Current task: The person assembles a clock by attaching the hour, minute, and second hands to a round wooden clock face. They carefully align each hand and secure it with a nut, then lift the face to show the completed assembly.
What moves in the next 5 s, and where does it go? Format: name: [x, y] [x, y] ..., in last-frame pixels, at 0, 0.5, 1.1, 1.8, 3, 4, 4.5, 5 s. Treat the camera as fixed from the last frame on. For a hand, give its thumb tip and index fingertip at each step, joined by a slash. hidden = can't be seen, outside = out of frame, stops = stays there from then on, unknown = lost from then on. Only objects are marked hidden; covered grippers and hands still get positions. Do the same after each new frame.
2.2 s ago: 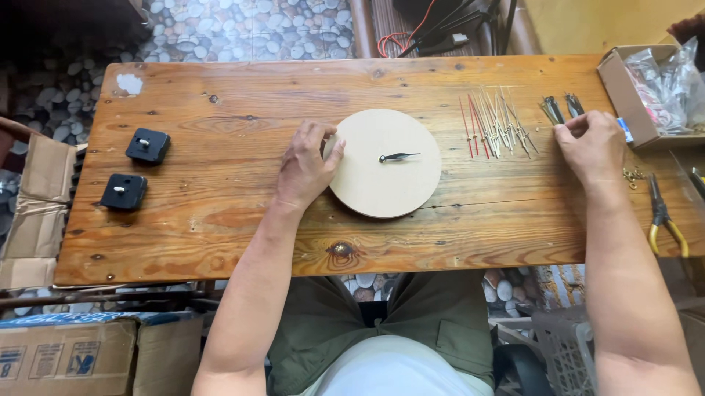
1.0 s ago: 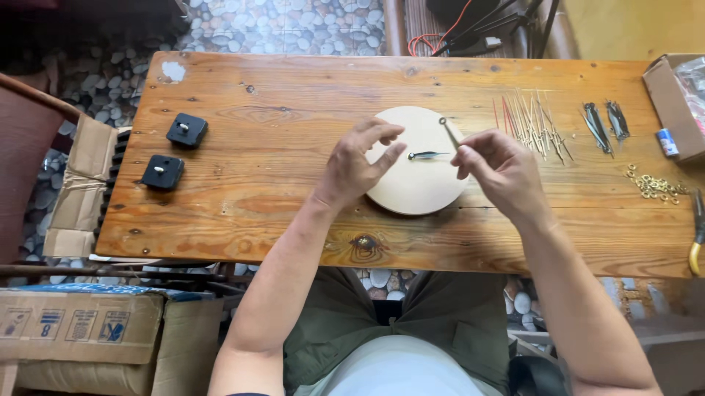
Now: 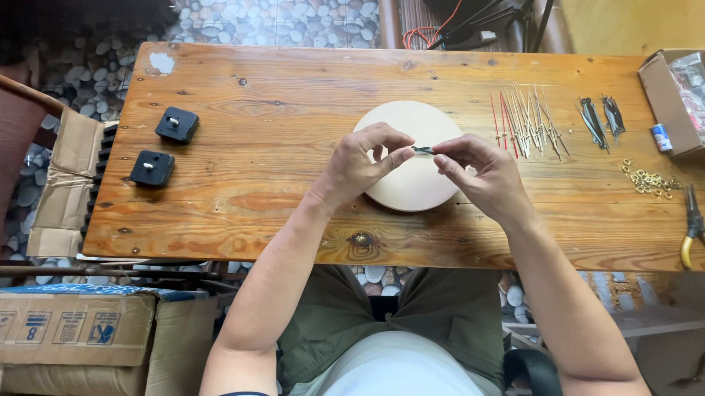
left hand: [413, 152]/[415, 144] [412, 150]/[416, 147] [405, 151]/[406, 147] [406, 152]/[406, 148] [404, 151]/[407, 149] [406, 152]/[406, 148] [406, 152]/[405, 150] [406, 151]/[404, 153]
right hand: [436, 159]/[435, 147] [423, 162]/[422, 153] [422, 155]/[424, 150] [417, 158]/[423, 153] [411, 155]/[418, 151] stops

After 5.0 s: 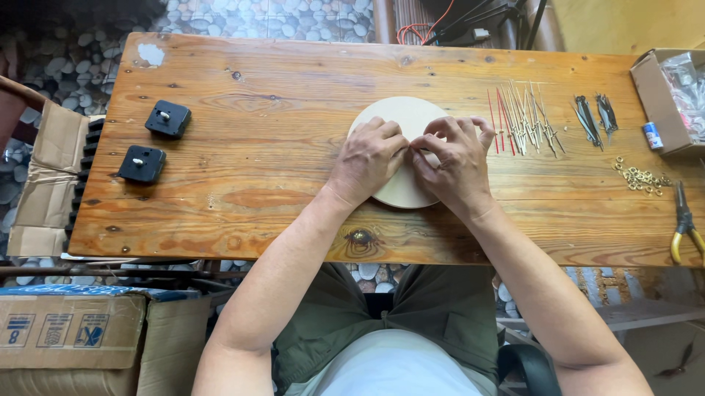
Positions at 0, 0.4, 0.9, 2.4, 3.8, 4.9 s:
right hand: [411, 151]/[415, 148] [412, 150]/[416, 145] [411, 151]/[415, 144] [421, 154]/[413, 152] stops

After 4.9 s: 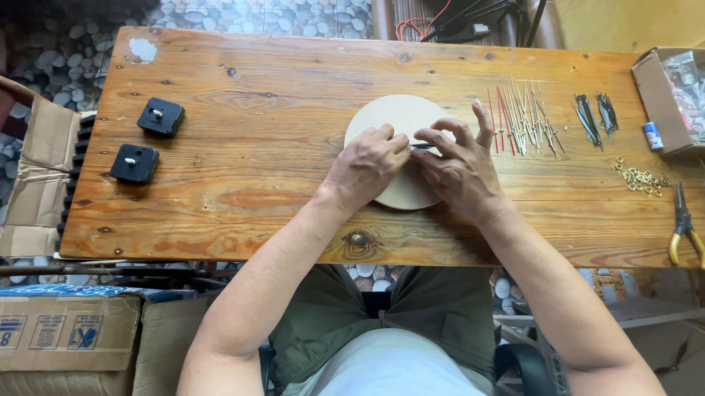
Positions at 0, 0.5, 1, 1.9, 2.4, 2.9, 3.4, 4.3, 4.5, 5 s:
long black minute hand: [423, 146] [424, 146] [423, 146] [425, 146] [428, 145] [431, 144] [435, 143] [416, 165] stops
left hand: [397, 149]/[399, 158] [397, 153]/[399, 160] [398, 151]/[401, 159] [399, 148]/[394, 154] [402, 150]/[401, 150] [404, 148]/[403, 146] [405, 148]/[403, 145] stops
right hand: [421, 159]/[412, 154] [418, 159]/[413, 154] [418, 156]/[415, 155] [411, 145]/[415, 142] [410, 148]/[415, 143] [414, 149]/[416, 143] [407, 144]/[414, 140] stops

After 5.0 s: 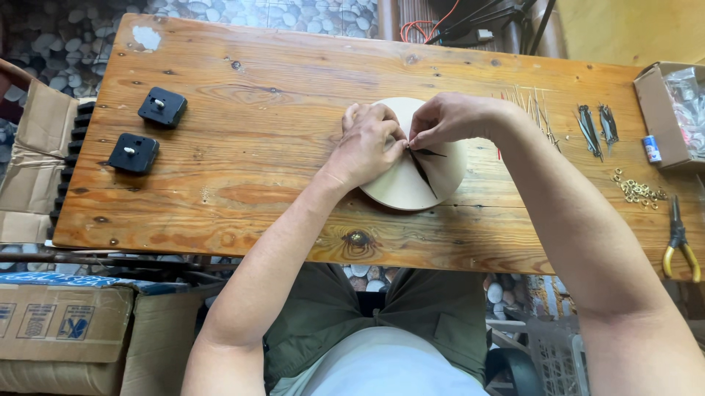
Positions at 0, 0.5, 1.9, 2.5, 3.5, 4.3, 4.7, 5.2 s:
long black minute hand: [422, 172] [430, 166] [431, 166] stops

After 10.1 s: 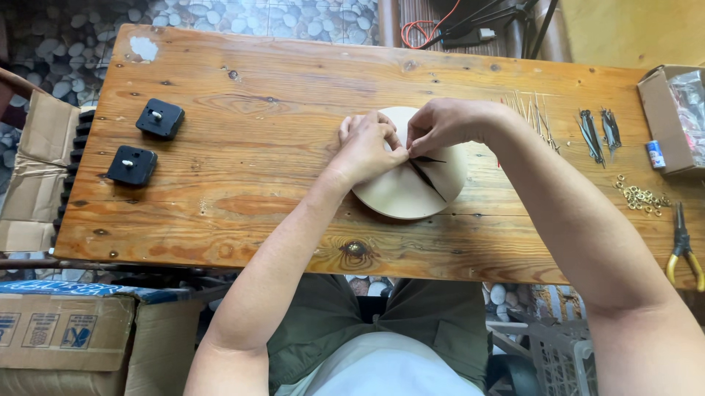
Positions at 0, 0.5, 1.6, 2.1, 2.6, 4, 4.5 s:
long black minute hand: [426, 179] [426, 161] [453, 154] [454, 158] [448, 155] [439, 148] [437, 151]
round wooden clock face: [408, 163] [406, 163] [421, 152] stops
short black hour hand: [427, 160] [429, 166] [418, 135] stops
left hand: [403, 152]/[397, 155] [403, 153]/[397, 155] [412, 173]/[409, 150] [421, 174]/[414, 153] [419, 166]/[417, 152] [422, 151]/[420, 149] [421, 151]/[419, 150]
right hand: [404, 157]/[414, 152] [413, 174]/[426, 159] [456, 157]/[453, 140] [442, 154]/[444, 147] [430, 154]/[432, 148] stops

